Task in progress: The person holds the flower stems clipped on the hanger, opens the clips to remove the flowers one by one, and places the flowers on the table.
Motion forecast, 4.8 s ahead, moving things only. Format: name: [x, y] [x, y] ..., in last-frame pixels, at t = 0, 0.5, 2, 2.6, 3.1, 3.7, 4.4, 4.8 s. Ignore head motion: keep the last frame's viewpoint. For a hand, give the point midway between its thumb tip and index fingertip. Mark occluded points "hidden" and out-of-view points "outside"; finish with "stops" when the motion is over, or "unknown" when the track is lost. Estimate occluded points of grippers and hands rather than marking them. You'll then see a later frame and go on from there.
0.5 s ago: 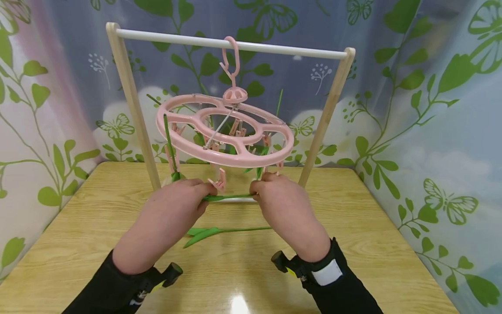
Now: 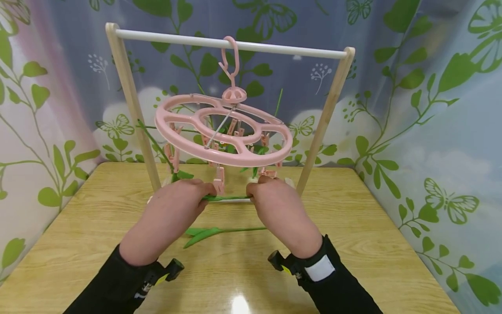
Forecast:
cream tulip with green stem: [220, 198] [219, 200] [220, 202] [218, 203] [218, 204] [218, 206] stops
right hand: [251, 196] [250, 198] [251, 200] [249, 200] [247, 201] [247, 203] stops

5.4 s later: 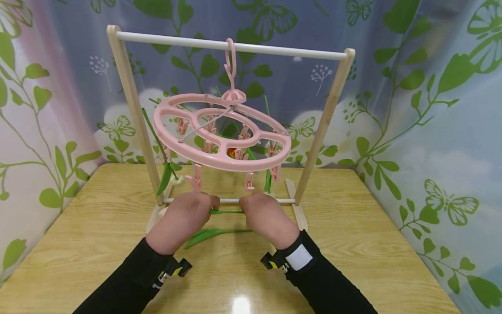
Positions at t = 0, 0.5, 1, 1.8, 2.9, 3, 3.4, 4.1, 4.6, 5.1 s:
cream tulip with green stem: [219, 212] [219, 215] [220, 217] [219, 219] [219, 222] [219, 223] [218, 225] stops
left hand: [215, 203] [213, 208] [213, 209] [214, 213] [210, 216] stops
right hand: [247, 208] [246, 211] [247, 214] stops

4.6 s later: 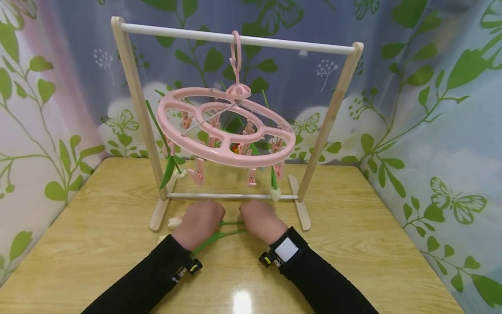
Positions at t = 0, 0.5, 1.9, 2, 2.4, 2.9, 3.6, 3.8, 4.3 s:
left hand: [214, 215] [214, 213] [232, 206] [231, 198] [218, 171] [217, 169] [217, 159] [206, 153] [199, 152]
right hand: [247, 215] [248, 213] [237, 209] [240, 204] [265, 168] [270, 158] [259, 162] [264, 156] [266, 159]

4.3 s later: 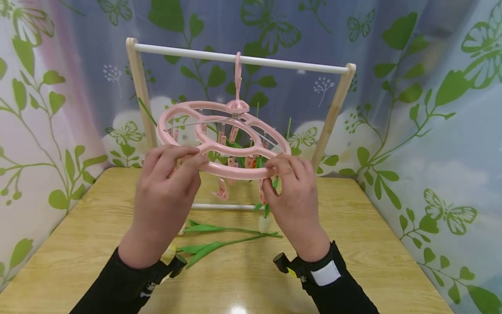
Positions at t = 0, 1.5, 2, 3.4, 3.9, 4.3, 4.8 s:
left hand: [203, 162] [214, 166] [222, 172] stops
right hand: [265, 170] [258, 173] [256, 175] [260, 172] [265, 169] [268, 168] [264, 170]

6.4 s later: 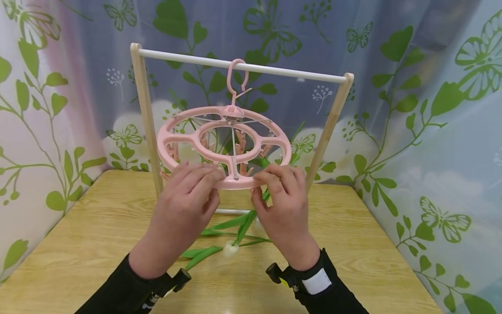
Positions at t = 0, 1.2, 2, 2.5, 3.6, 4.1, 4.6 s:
white tulip with green leaves: [249, 217] [249, 217] [249, 217] [249, 217] [249, 217] [229, 214] [229, 209]
left hand: [221, 180] [218, 177] [212, 174] [221, 178] [228, 211] [227, 217] [225, 207]
right hand: [257, 179] [257, 179] [265, 173] [255, 178] [265, 173] stops

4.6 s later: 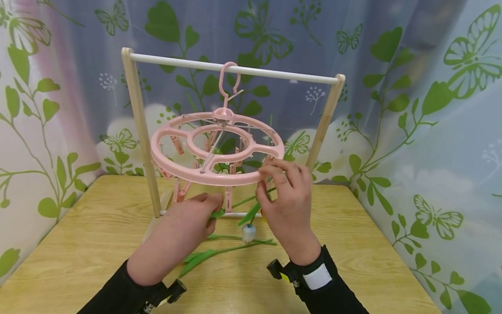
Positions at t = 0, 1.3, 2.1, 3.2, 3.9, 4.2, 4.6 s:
white tulip with green leaves: [221, 212] [224, 217] [225, 227] [218, 216] stops
left hand: [220, 210] [222, 220] [223, 224] [210, 214] [208, 210] [208, 212] [209, 214]
right hand: [260, 173] [234, 196] [232, 194] [248, 212] [243, 215] stops

